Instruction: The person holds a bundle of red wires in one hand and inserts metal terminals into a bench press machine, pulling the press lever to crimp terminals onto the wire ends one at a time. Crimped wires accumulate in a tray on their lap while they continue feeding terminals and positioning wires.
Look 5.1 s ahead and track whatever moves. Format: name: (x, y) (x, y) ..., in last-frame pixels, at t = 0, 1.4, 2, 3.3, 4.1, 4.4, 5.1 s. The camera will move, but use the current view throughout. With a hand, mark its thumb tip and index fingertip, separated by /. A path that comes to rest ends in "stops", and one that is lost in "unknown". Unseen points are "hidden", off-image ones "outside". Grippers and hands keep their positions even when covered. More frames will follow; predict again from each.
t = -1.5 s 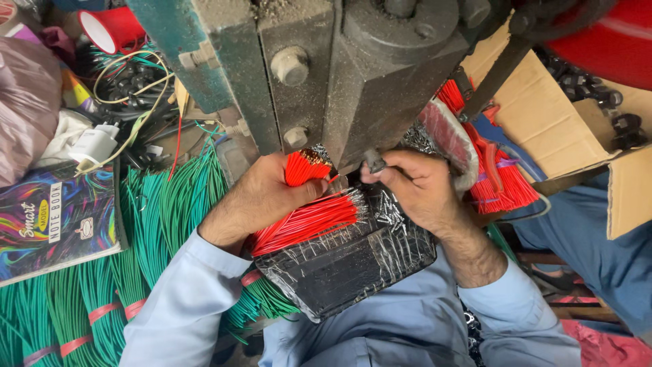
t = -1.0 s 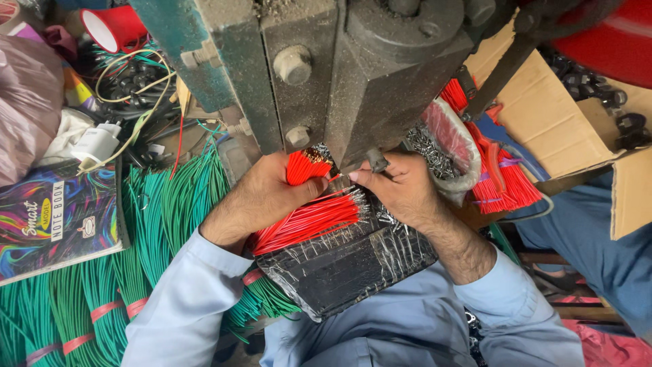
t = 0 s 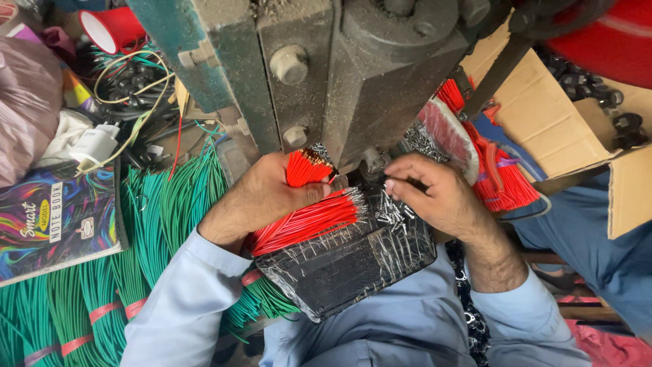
right hand: (392, 188)/(388, 176) (392, 198)/(390, 188) (360, 175)/(361, 173) (384, 185)/(384, 181) (354, 175)/(359, 179) (375, 195)/(368, 190) (378, 176)/(370, 171)

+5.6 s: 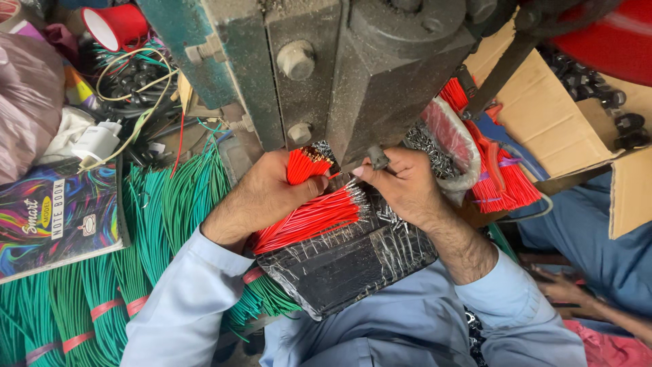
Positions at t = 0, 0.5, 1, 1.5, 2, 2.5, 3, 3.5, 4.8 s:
right hand: (359, 171)/(363, 170) (356, 174)/(362, 178) (372, 191)/(365, 184) (389, 191)/(391, 186) (354, 173)/(362, 177) (359, 182)/(354, 175) (385, 208)/(383, 201) (365, 173)/(362, 168) (379, 176)/(375, 171)

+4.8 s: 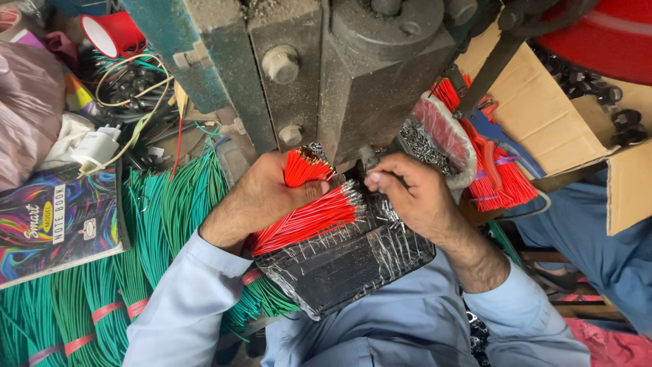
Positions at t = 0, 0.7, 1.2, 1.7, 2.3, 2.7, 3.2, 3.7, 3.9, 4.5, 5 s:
right hand: (375, 176)/(370, 172) (355, 171)/(353, 167) (393, 207)/(391, 195) (371, 173)/(363, 166) (356, 173)/(357, 172) (359, 172)/(359, 166) (388, 206)/(386, 193) (369, 173)/(360, 172) (358, 172)/(359, 170) (354, 174)/(357, 174) (385, 209)/(379, 202)

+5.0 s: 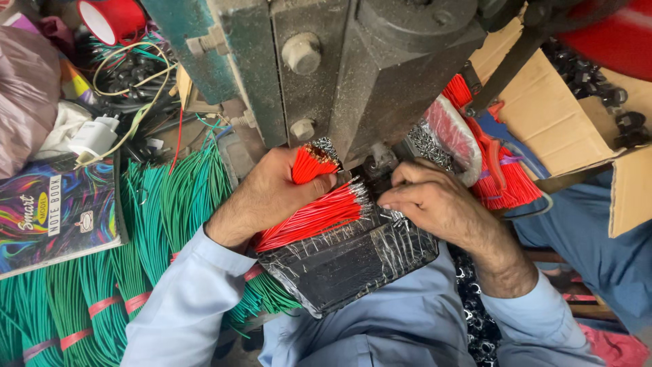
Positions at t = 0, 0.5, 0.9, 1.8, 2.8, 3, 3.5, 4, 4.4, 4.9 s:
right hand: (390, 207)/(384, 200) (365, 172)/(363, 168) (358, 170)/(364, 172) (390, 208)/(395, 199) (360, 170)/(363, 169) (357, 175)/(358, 172) (395, 205)/(400, 196) (365, 168)/(365, 162) (362, 169)/(362, 168) (392, 193)/(385, 185)

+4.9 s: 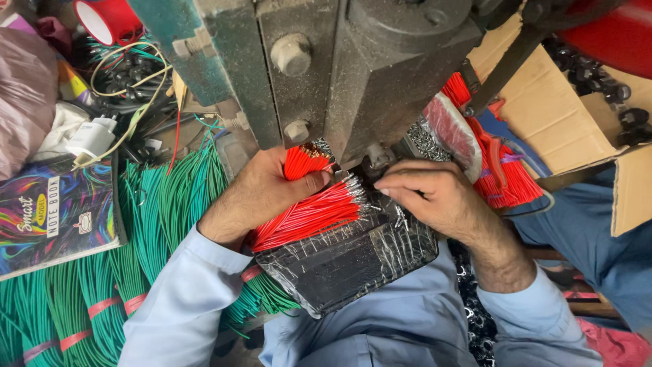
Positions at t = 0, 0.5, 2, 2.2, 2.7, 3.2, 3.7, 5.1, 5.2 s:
left hand: (323, 180)/(326, 172) (328, 191)/(328, 182) (317, 183)/(324, 180) (324, 178)/(327, 178) (326, 180)/(323, 180) (328, 191)/(333, 184) (325, 182)/(326, 175) (327, 190)/(330, 180) (327, 187)/(330, 180)
right hand: (391, 193)/(383, 185) (386, 169)/(382, 166) (354, 171)/(361, 176) (354, 171)/(359, 175) (356, 171)/(357, 171) (383, 213)/(379, 200) (381, 166)/(374, 163) (391, 191)/(381, 188) (408, 197)/(397, 188)

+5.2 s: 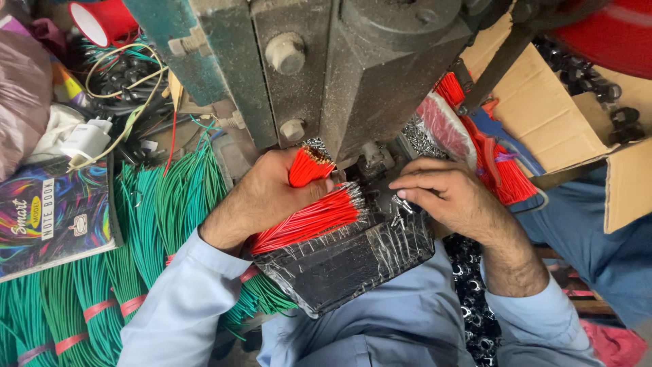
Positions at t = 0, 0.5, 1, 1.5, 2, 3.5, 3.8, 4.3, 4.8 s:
right hand: (404, 196)/(394, 187) (399, 174)/(396, 172) (352, 169)/(360, 173) (351, 171)/(354, 172) (386, 195)/(382, 187) (352, 172)/(354, 173) (394, 192)/(389, 183) (391, 166)/(383, 161) (353, 171)/(355, 171)

